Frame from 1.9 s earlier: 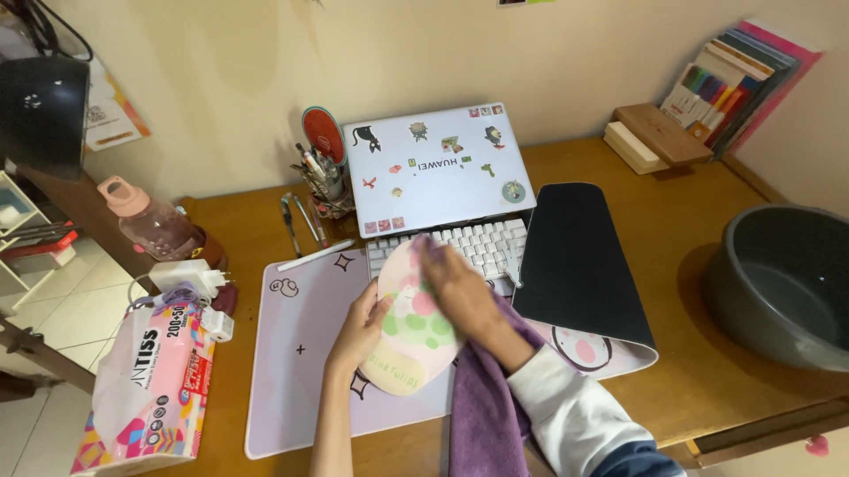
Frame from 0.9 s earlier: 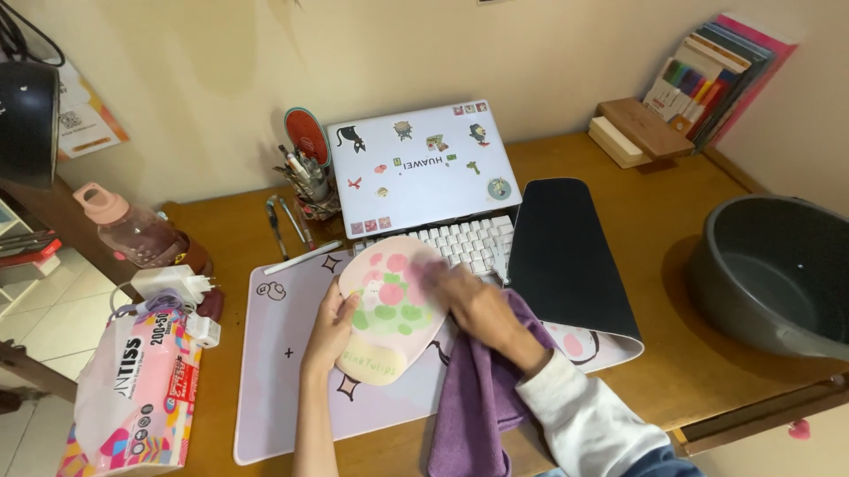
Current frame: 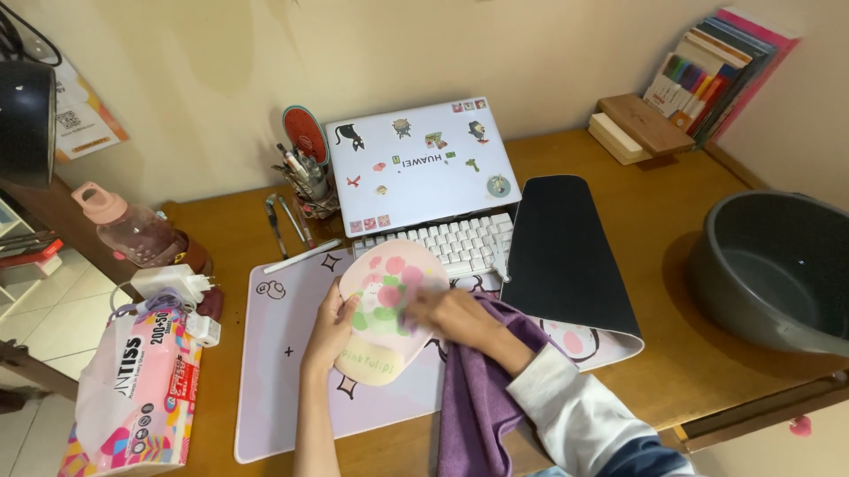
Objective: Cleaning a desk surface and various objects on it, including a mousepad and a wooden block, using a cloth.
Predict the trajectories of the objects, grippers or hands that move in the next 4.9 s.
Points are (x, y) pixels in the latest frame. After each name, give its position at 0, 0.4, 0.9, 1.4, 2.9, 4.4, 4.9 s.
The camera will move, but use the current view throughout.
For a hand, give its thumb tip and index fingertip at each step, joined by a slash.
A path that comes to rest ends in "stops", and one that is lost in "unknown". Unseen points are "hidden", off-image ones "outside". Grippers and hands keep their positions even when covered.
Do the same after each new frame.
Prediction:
right hand: (411, 322)/(409, 318) (406, 331)/(402, 328) (429, 315)/(429, 310) (434, 310)/(433, 307) (428, 295)/(423, 283) (415, 261)/(412, 250) (399, 281)/(398, 273)

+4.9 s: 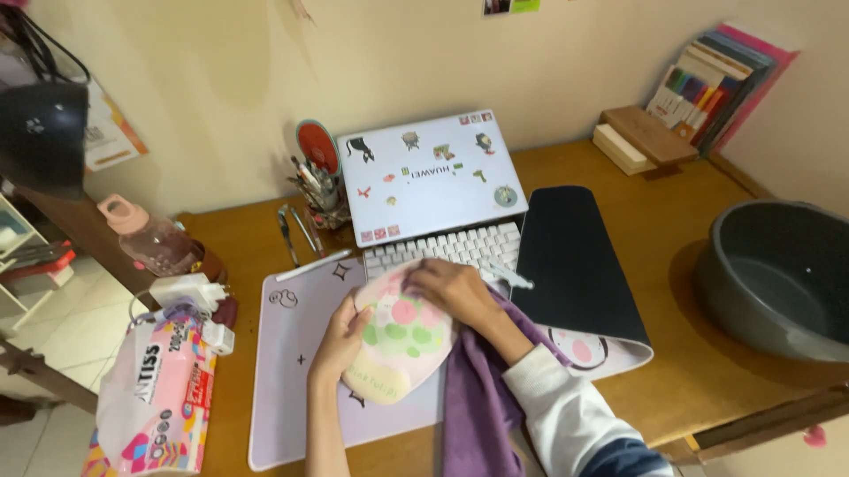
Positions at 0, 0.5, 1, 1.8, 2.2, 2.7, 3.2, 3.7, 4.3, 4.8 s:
pink tulip mousepad with wrist rest: (402, 330) (411, 328) (414, 316) (406, 311) (414, 323) (414, 330) (383, 296) (355, 280) (366, 298) (390, 301)
purple cloth: (484, 391) (478, 383) (472, 381) (477, 382) (474, 378) (475, 383) (478, 371) (474, 351) stops
left hand: (374, 309)/(366, 281) (383, 310)/(372, 280) (382, 301)/(371, 274) (373, 299)/(366, 269) (382, 307)/(386, 281) (387, 309)/(394, 286) (347, 291)/(336, 265) (339, 293)/(326, 273) (334, 302)/(342, 290) (341, 309)/(365, 290)
right hand: (409, 290)/(408, 282) (412, 297)/(409, 291) (481, 232)/(489, 231) (423, 305)/(425, 300) (469, 237)/(468, 231) (438, 265)/(435, 260) (469, 260)/(477, 255) (397, 380)/(376, 309) (404, 336)/(399, 327) (413, 293)/(427, 283)

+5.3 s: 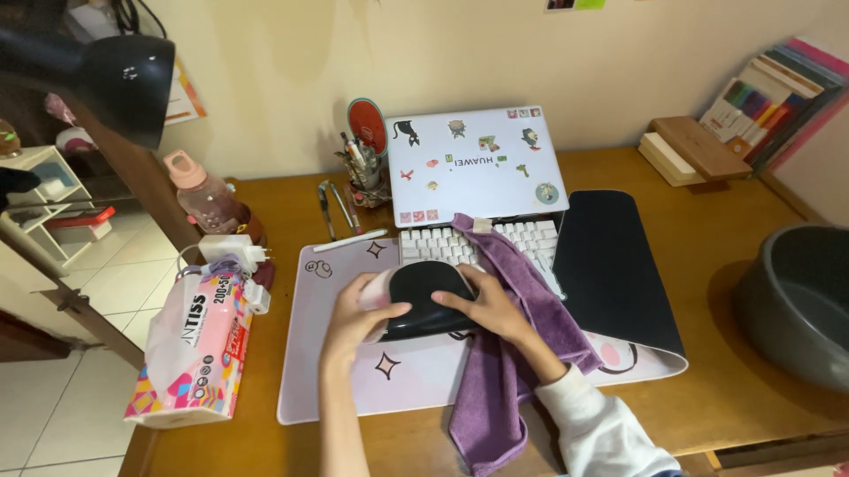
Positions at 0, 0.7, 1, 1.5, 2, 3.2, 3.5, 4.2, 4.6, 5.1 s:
pink tulip mousepad with wrist rest: (419, 298) (186, 291) (146, 303) (184, 333) (189, 332) (190, 321) stops
purple cloth: (511, 344) (511, 344) (511, 344) (511, 344) (511, 344) (537, 339) (547, 350) (717, 318) (745, 364) (734, 356)
left hand: (415, 320)/(393, 284) (121, 336)/(79, 324) outside/(53, 329) (108, 390)/(93, 361) (148, 387)/(147, 375) (535, 300)/(493, 295) (554, 303)/(532, 290) (664, 350)/(664, 294) (581, 325)/(587, 314) (548, 297)/(564, 282)
right hand: (431, 297)/(440, 282) (211, 304)/(208, 278) (167, 354)/(150, 300) (229, 321)/(218, 283) (237, 318)/(227, 290) (591, 352)/(575, 315) (550, 336)/(560, 313) (765, 361)/(756, 308) (637, 327)/(632, 295) (597, 292)/(605, 267)

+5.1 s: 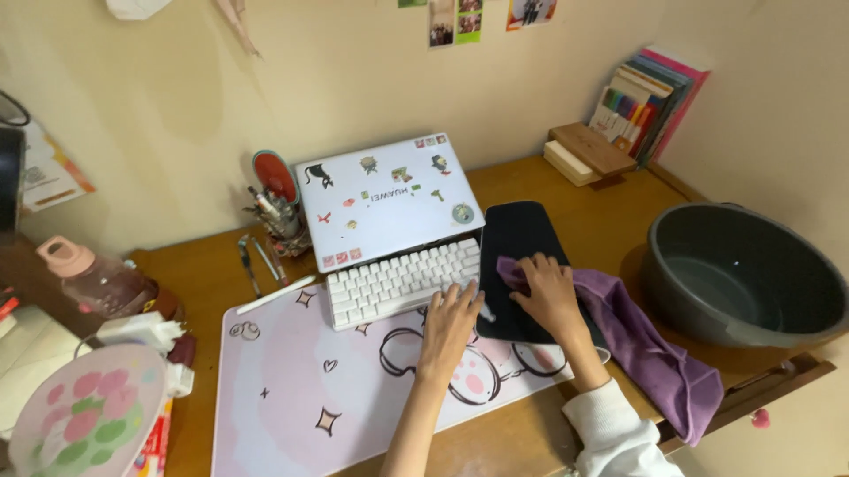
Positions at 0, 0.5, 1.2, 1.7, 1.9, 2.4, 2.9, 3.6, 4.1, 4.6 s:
purple cloth: (634, 334) (623, 322) (602, 319) (602, 321) (595, 321) (604, 321) (591, 320) (606, 321) (594, 317) (591, 317)
small light blue pen-like tool: (480, 306) (447, 282) (459, 291) (471, 291) (454, 292) (455, 288) (445, 285) (453, 293) (434, 299) (438, 307)
left hand: (471, 311)/(482, 294) (441, 286)/(451, 275) (459, 293)/(471, 278) (469, 297)/(478, 282) (455, 294)/(466, 280) (453, 294)/(464, 279) (429, 282)/(446, 278) (450, 289)/(457, 269) (423, 278)/(451, 274) (422, 281)/(469, 303)
right hand: (518, 297)/(521, 271) (502, 256)/(516, 260) (485, 283)/(462, 273) (500, 278)/(478, 267) (482, 298)/(460, 291) (488, 288)/(463, 274) (461, 310)/(442, 309) (483, 279)/(456, 269) (475, 284)/(453, 267) (463, 301)/(438, 286)

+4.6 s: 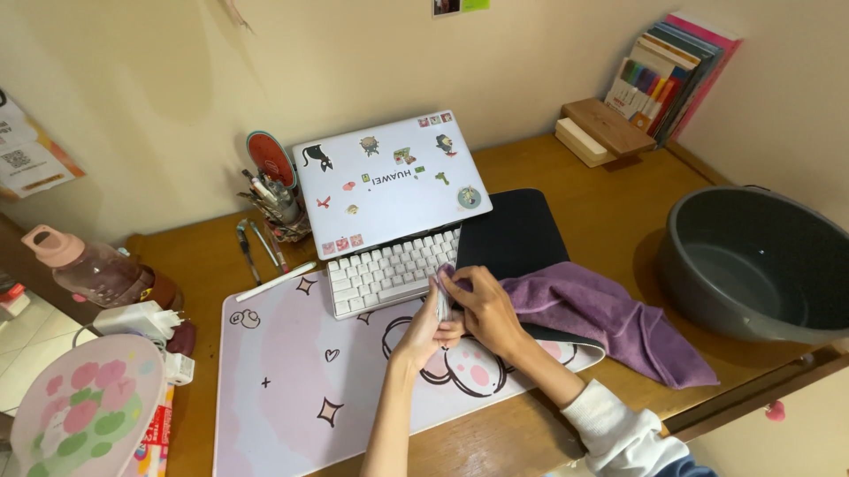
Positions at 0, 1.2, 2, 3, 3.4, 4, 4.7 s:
purple cloth: (604, 314) (592, 310) (591, 311) (589, 311) (586, 311) (617, 314) (573, 327)
small light blue pen-like tool: (442, 298) (436, 292) (435, 296) (430, 301) (421, 303) (395, 303) (364, 325)
left hand: (425, 274)/(474, 296) (404, 271)/(435, 260) (409, 268)/(446, 257) (412, 269)/(446, 263) (398, 267)/(433, 262) (370, 272)/(394, 275) (362, 294)/(360, 291)
right hand: (468, 295)/(441, 278) (452, 315)/(425, 297) (437, 307)/(427, 292) (439, 312)/(420, 290) (451, 332)/(424, 312) (521, 288)/(505, 259) (367, 338)/(360, 318)

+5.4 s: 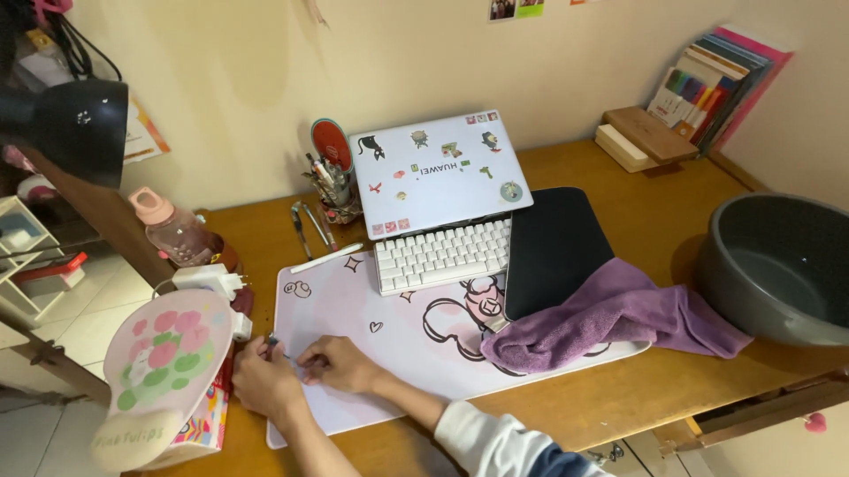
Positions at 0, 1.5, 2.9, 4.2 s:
purple cloth: (610, 318) (680, 298) (615, 233) (693, 291)
flat wooden block: (650, 135) (650, 135) (651, 125) (603, 240)
left hand: (277, 349)/(265, 339) (555, 262)/(550, 257) (589, 216)/(575, 216) (562, 252)/(563, 240)
right hand: (307, 379)/(298, 366) (611, 293)/(605, 300) (662, 145)/(662, 147) (625, 271)/(613, 259)

